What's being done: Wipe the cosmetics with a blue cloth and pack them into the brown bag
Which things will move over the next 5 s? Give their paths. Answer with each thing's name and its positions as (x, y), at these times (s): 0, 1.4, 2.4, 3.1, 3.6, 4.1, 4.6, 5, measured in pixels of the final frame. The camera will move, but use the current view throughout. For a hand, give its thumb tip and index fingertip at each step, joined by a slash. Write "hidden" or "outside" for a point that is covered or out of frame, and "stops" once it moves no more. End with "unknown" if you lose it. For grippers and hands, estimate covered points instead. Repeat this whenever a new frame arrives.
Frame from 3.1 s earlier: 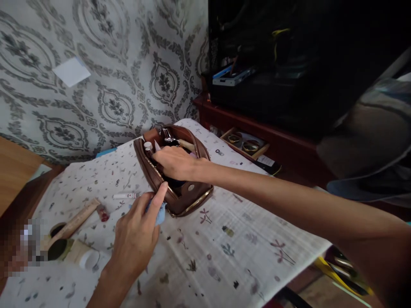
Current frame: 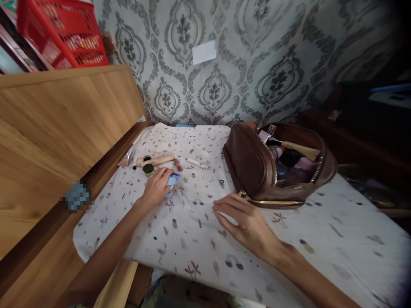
blue cloth: (171, 181) (165, 181) (174, 173) (185, 195) (186, 189) (185, 195) (191, 197) (190, 197)
clear lip gloss with red end: (178, 164) (178, 164) (178, 168) (198, 183) (200, 178) (201, 184) (199, 180) (198, 179)
left hand: (169, 183)/(175, 173) (163, 175)/(170, 171) (173, 170)/(178, 167) (195, 186)/(202, 181) (192, 174)/(193, 177) (197, 184)/(198, 179) (202, 199)/(199, 171) (201, 196)/(198, 176)
right hand: (218, 209)/(212, 213) (188, 203)/(183, 205) (187, 204)/(183, 204) (205, 177)/(202, 182) (205, 179)/(205, 177) (203, 182)/(205, 174) (200, 183)/(200, 172) (198, 184)/(197, 175)

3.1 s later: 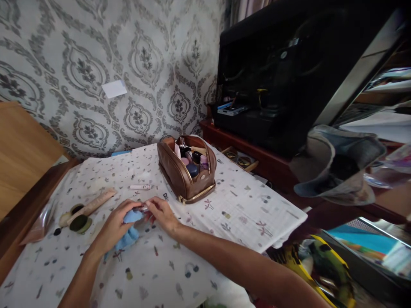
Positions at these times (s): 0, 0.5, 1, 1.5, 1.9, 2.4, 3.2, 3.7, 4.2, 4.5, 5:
blue cloth: (128, 231) (129, 223) (127, 231) (137, 228) (135, 230) (127, 225) (124, 222) (130, 223) (144, 231) (189, 199) (196, 193)
clear lip gloss with red end: (141, 209) (142, 203) (143, 209) (142, 205) (139, 205) (144, 217) (141, 211) (138, 215) (162, 206) (214, 168) (208, 169)
left hand: (137, 215)/(143, 205) (131, 204)/(134, 206) (135, 213)/(138, 206) (147, 225)/(139, 196) (144, 222)/(139, 202) (128, 206)/(130, 206) (125, 208)/(128, 205) (128, 208)/(132, 207) (156, 216)/(150, 222) (193, 197)/(191, 181) (194, 198)/(206, 177)
right hand: (143, 201)/(144, 206) (141, 204)/(144, 200) (140, 208)/(143, 197) (140, 209)/(141, 197) (136, 212)/(136, 202) (135, 215)/(135, 207) (136, 212)/(139, 211) (132, 220)/(134, 209) (164, 205)/(167, 199) (219, 166)/(219, 161) unknown

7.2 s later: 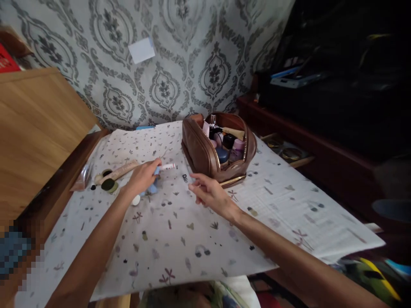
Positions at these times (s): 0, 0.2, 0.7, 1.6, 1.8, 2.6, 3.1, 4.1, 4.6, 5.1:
blue cloth: (154, 181) (156, 201) (153, 206) (144, 208) (140, 209) (154, 215) (164, 221) (203, 164) (203, 164) (197, 176)
slim white cosmetic stick: (166, 167) (171, 184) (168, 189) (162, 194) (158, 194) (159, 185) (178, 195) (209, 147) hidden hidden
left hand: (155, 173)/(161, 169) (162, 190)/(165, 186) (162, 195)/(164, 194) (144, 179)/(145, 189) (143, 179)/(145, 189) (155, 191)/(159, 202) (169, 190)/(170, 201) (202, 165)/(217, 149) (201, 164)/(214, 147) (201, 156)/(199, 142)
right hand: (188, 185)/(187, 178) (173, 181)/(175, 180) (169, 187)/(171, 188) (164, 202)/(165, 200) (161, 201)/(164, 205) (162, 197)/(169, 199) (176, 191)/(180, 193) (213, 144)/(212, 145) (215, 150)/(216, 154) (258, 140)/(254, 132)

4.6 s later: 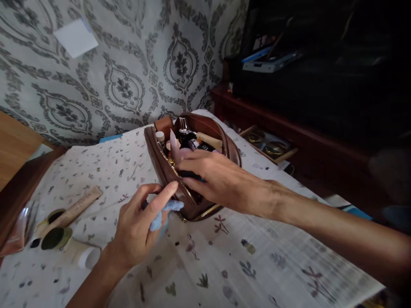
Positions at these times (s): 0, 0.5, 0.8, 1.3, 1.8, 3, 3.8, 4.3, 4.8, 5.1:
blue cloth: (162, 212) (162, 221) (161, 216) (160, 209) (161, 205) (81, 254) (34, 267) (110, 279) (92, 297) (98, 267)
white squeeze tube with black cap: (38, 232) (38, 232) (38, 232) (38, 232) (38, 232) (38, 232) (18, 238) (115, 216) (134, 205) (107, 211)
left hand: (162, 206)/(175, 181) (164, 188)/(161, 163) (165, 183)/(161, 160) (162, 181)/(159, 155) (160, 183)/(160, 159) (59, 246)/(68, 234) (22, 250)/(7, 259) (111, 272)/(114, 261) (93, 267)/(100, 261) (101, 251)/(105, 229)
right hand: (181, 178)/(182, 185) (237, 160)/(230, 145) (227, 160)/(213, 146) (168, 143)/(159, 140) (155, 136)/(156, 148) (105, 272)/(94, 260) (112, 266)/(105, 258) (95, 261)/(107, 251) (112, 233)/(127, 226) (91, 261)/(106, 249)

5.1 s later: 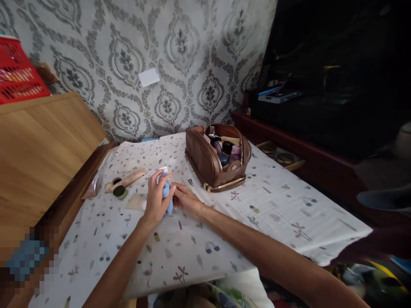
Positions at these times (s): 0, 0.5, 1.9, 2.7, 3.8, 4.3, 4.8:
blue cloth: (167, 193) (158, 198) (135, 194) (152, 200) (183, 199) (210, 169) (208, 171)
white squeeze tube with black cap: (164, 174) (160, 188) (159, 189) (163, 192) (198, 191) (248, 178) (255, 180)
left hand: (171, 184)/(171, 176) (161, 183)/(152, 173) (129, 179)/(130, 179) (154, 184)/(153, 189) (188, 177)/(185, 184) (207, 167)/(224, 155) (203, 168)/(216, 157)
right hand: (169, 184)/(167, 190) (164, 204)/(158, 200) (164, 200)/(166, 195) (165, 192)/(167, 189) (220, 183)/(215, 184) (274, 163)/(267, 166) (276, 163)/(271, 170)

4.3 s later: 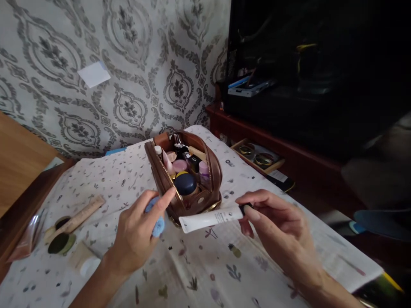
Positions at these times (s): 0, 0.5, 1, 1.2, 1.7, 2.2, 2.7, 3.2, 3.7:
blue cloth: (156, 218) (155, 219) (157, 217) (157, 216) (158, 216) (159, 221) (159, 221) (154, 228) (138, 255)
white squeeze tube with black cap: (213, 218) (222, 214) (187, 167) (173, 168) (172, 176) hidden hidden hidden hidden
left hand: (156, 210)/(176, 190) (154, 208)/(167, 192) (156, 208)/(168, 191) (157, 208)/(168, 190) (159, 208)/(169, 191) (161, 210)/(161, 188) (162, 208)/(165, 187) (157, 212)/(159, 192) (145, 237)/(148, 223)
right hand: (242, 207)/(235, 203) (246, 200)/(243, 204) (202, 169)/(195, 155) (172, 167)/(177, 175) (174, 177)/(172, 180) (173, 173)/(171, 179) (175, 175)/(170, 182) (188, 172)/(187, 183) (154, 281)/(153, 257)

